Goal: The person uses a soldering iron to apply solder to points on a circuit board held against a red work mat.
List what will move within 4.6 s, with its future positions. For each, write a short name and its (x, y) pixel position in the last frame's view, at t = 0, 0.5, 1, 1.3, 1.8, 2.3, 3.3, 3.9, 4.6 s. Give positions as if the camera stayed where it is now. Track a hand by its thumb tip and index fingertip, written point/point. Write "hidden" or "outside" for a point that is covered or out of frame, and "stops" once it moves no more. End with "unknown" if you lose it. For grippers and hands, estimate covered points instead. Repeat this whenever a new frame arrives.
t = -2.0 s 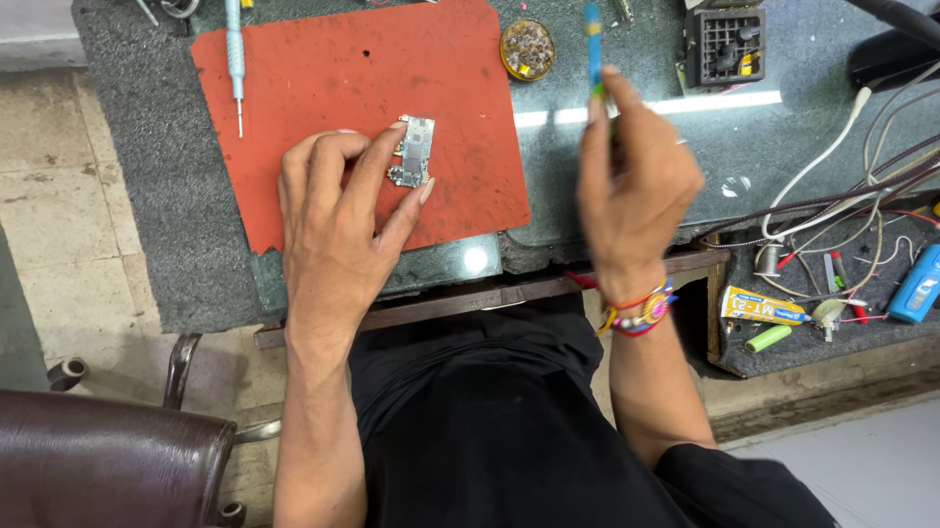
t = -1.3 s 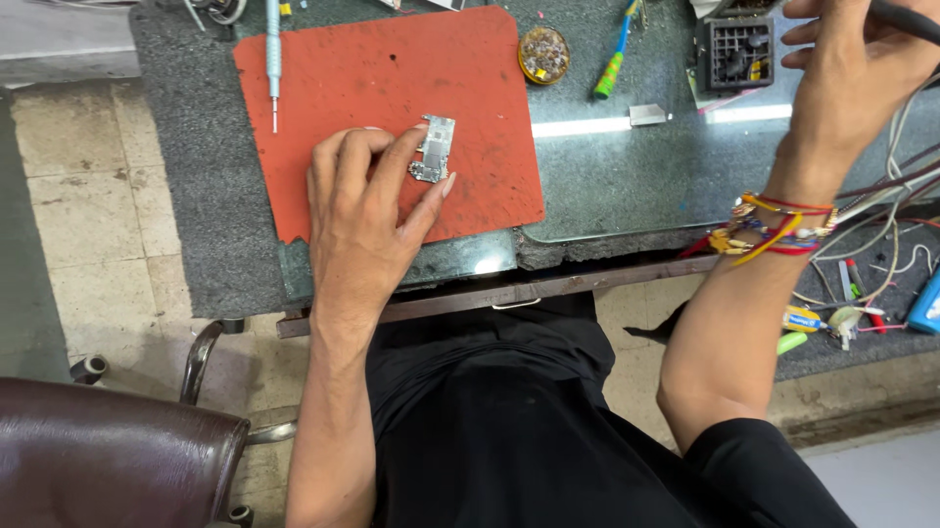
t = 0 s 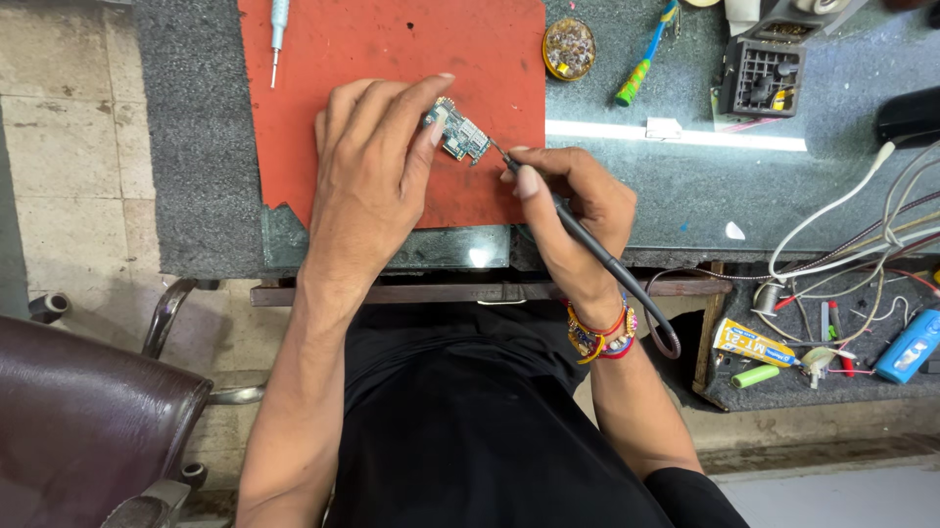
black soldering iron: (579, 235) (586, 233) (571, 230) (556, 226) (552, 236) stops
left hand: (442, 129)/(444, 82) (462, 151)/(454, 81) (445, 134)/(429, 67) (454, 136)/(439, 88) (453, 136)/(457, 88) stops
right hand: (526, 173)/(522, 156) (526, 174)/(540, 182) (514, 186)/(522, 170) (510, 187)/(514, 171) (498, 195)/(509, 185) (501, 199)/(502, 176) stops

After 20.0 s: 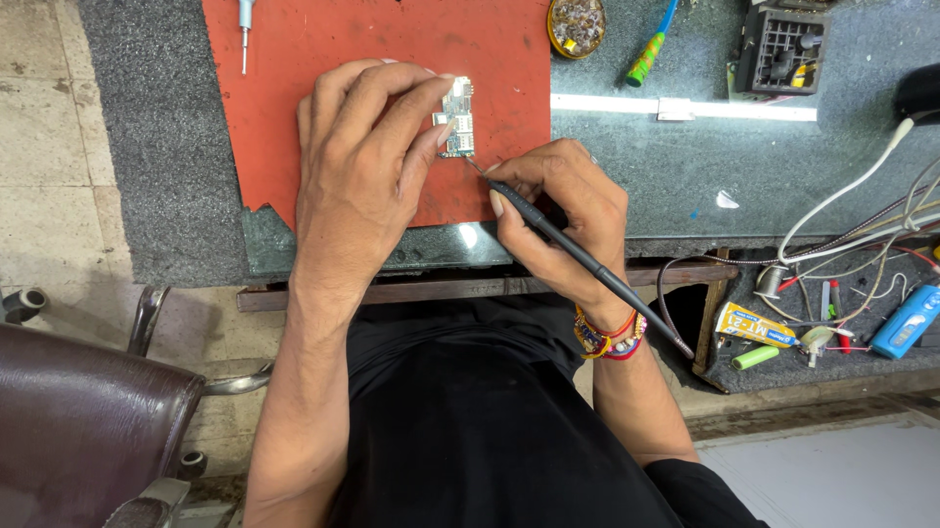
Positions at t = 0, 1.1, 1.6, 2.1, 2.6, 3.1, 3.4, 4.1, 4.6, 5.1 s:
black soldering iron: (566, 245) (635, 212) (657, 129) (558, 260) (543, 269) stops
left hand: (453, 133)/(448, 86) (452, 138)/(451, 86) (446, 148)/(465, 100) (445, 149)/(465, 108) (444, 150)/(457, 116) stops
right hand: (499, 195)/(498, 171) (555, 164)/(553, 155) (611, 66)/(613, 48) (520, 197)/(527, 180) (501, 204)/(512, 192) stops

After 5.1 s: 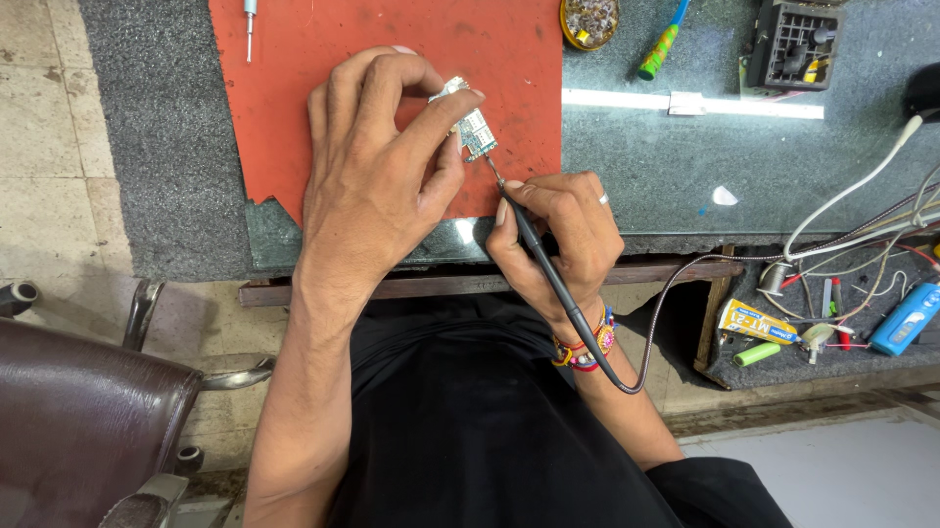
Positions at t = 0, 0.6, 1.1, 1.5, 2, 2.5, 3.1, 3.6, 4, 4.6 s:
black soldering iron: (548, 268) (601, 259) (566, 268) (559, 271) (557, 276) (553, 299) (669, 295) (686, 127) (674, 121) (610, 248)
right hand: (504, 200)/(516, 189) (546, 191)/(556, 186) (531, 187)/(543, 182) (524, 200)/(528, 189) (531, 229)/(519, 212) (532, 269)/(518, 218) (602, 223)/(615, 201) (630, 73)/(639, 41) (618, 71)/(625, 38) (559, 201)/(556, 171)

